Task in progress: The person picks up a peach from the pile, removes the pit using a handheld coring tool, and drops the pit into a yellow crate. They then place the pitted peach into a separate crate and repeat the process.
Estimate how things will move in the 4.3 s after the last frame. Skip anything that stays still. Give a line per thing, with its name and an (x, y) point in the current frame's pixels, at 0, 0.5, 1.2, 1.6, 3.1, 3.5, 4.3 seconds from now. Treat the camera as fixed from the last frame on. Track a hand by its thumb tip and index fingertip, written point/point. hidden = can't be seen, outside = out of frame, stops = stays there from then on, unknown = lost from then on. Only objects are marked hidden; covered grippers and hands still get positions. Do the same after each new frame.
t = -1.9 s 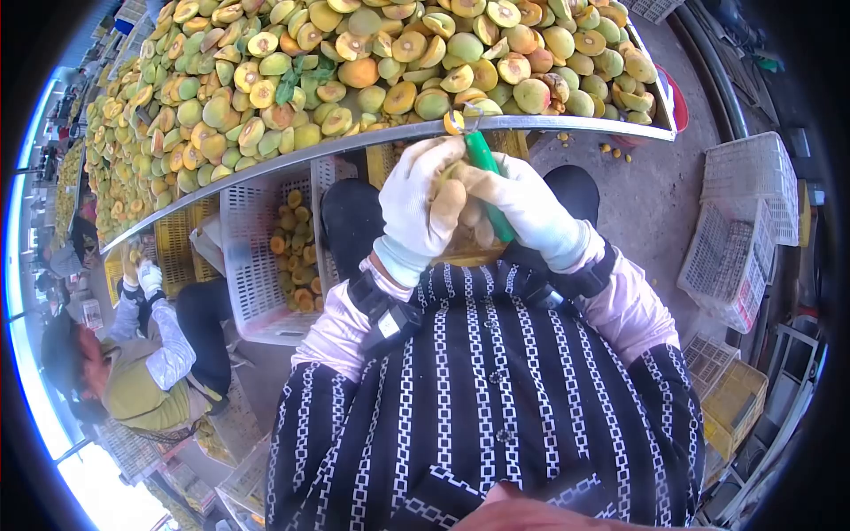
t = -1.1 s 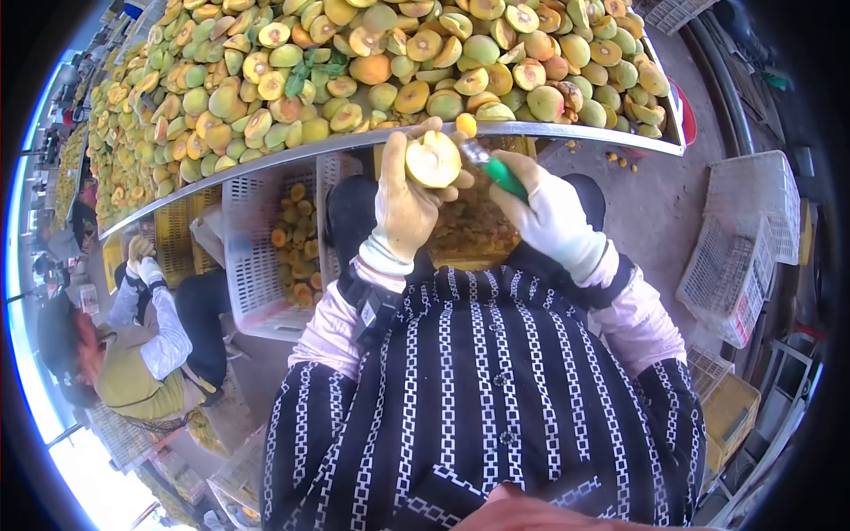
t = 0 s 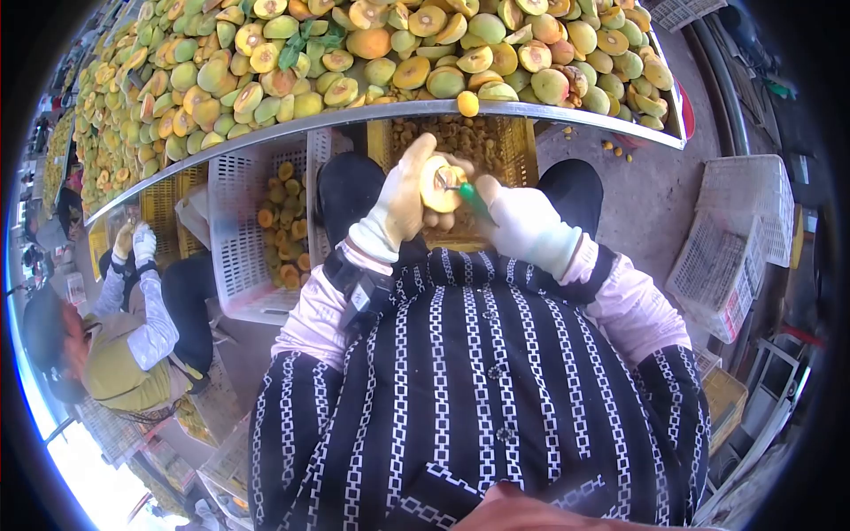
green-handled coring tool: (471, 198) (468, 194) (464, 193) (469, 202) (476, 178) (519, 189) (479, 172)
left hand: (424, 137)/(464, 170) (424, 131)/(455, 153) (424, 132)/(448, 138) (439, 139)/(463, 160) (341, 63)/(326, 55) (388, 19)/(360, 5) (324, 110)/(355, 81)
right hand: (481, 217)/(485, 197) (468, 229)/(472, 210) (462, 230)/(463, 224) (472, 237)/(479, 234) (474, 195)/(480, 175) (507, 200)/(511, 186) (478, 192)/(473, 149)

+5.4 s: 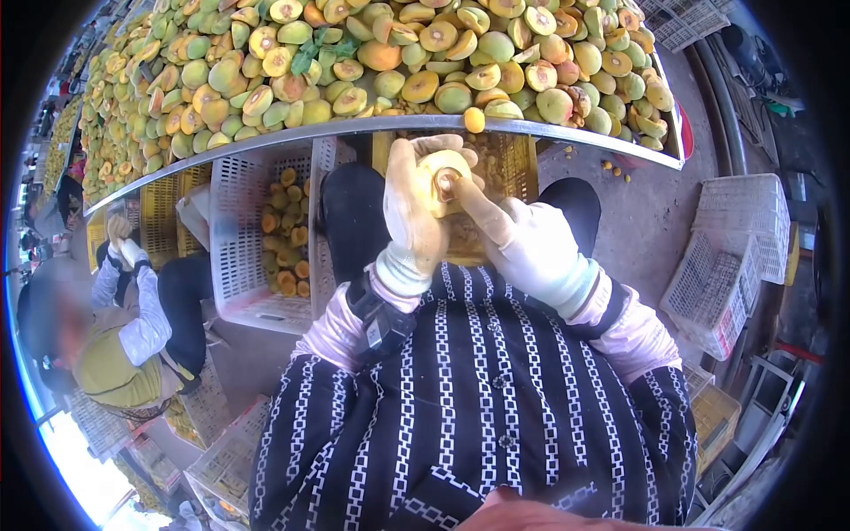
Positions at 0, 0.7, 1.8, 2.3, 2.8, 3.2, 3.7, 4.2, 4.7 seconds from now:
green-handled coring tool: (465, 196) (475, 192) (511, 157) (501, 148) (489, 194) (480, 191) (473, 211) (475, 190) (458, 179)
yellow-orange peach half: (444, 182) (448, 170) (439, 145) (431, 165) (450, 166) (456, 173) (454, 182) (450, 166) (440, 143)
left hand: (400, 145)/(451, 142) (412, 142)/(453, 144) (422, 137)/(438, 112) (412, 144)/(443, 130) (412, 144)/(437, 124) (422, 152)/(443, 130) (420, 145)/(448, 138) (430, 148)/(438, 129) (417, 132)/(422, 113)
right hand: (493, 232)/(463, 180) (476, 219)/(475, 166) (485, 165)/(482, 159) (486, 168)/(488, 148) (492, 213)/(494, 172) (484, 211)/(492, 176) (469, 236)/(479, 212) (463, 215)/(474, 207) (454, 207)/(462, 197)

